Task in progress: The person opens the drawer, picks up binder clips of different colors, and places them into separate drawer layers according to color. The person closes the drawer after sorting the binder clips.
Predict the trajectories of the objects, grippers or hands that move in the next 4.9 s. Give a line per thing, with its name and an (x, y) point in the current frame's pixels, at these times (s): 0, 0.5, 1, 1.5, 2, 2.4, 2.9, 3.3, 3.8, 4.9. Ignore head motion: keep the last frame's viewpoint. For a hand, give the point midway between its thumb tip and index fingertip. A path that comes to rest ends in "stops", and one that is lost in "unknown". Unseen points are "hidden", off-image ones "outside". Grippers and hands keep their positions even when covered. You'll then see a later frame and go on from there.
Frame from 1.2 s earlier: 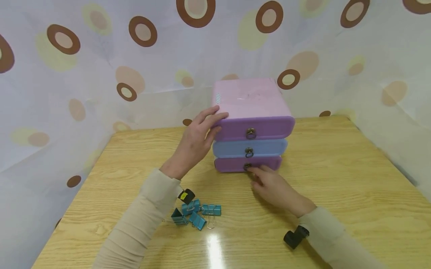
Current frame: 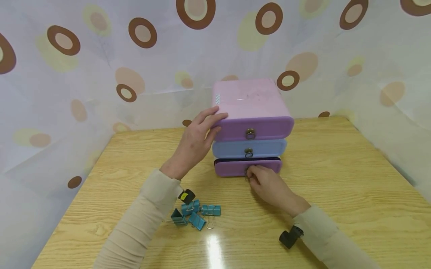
purple bottom drawer: (248, 167) (249, 175) (251, 183) (252, 187) stops
teal binder clip: (211, 211) (211, 211) (211, 211) (211, 211) (211, 211) (211, 211) (212, 214) (214, 214) (216, 209) (236, 175)
right hand: (253, 177) (255, 187) (256, 198) (255, 204) (235, 204) (221, 204) (219, 211) (223, 210) (224, 203) (242, 170)

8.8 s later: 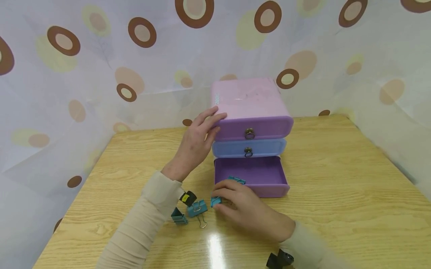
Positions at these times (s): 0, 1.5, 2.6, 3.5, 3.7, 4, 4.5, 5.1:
teal binder clip: (216, 202) (259, 181) (259, 181) (259, 181) (259, 181) (259, 181) (259, 181) hidden
teal binder clip: (197, 209) (197, 209) (197, 209) (196, 211) (199, 213) (202, 217) (205, 216) (227, 188)
right hand: (217, 199) (261, 174) (223, 190) (204, 206) (206, 209) (208, 214) (211, 212) (231, 186)

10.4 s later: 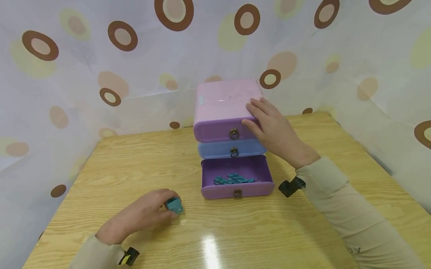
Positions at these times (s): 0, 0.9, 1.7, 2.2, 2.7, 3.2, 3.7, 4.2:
purple bottom drawer: (237, 186) (237, 186) (237, 186) (237, 186) (237, 186) (237, 186) (236, 182) (234, 172)
teal binder clip: (174, 205) (208, 172) (222, 178) (223, 176) (223, 176) (223, 176) (223, 176) hidden
left hand: (185, 205) (217, 172) (225, 175) (213, 169) (211, 171) (216, 170) (216, 167) (214, 165)

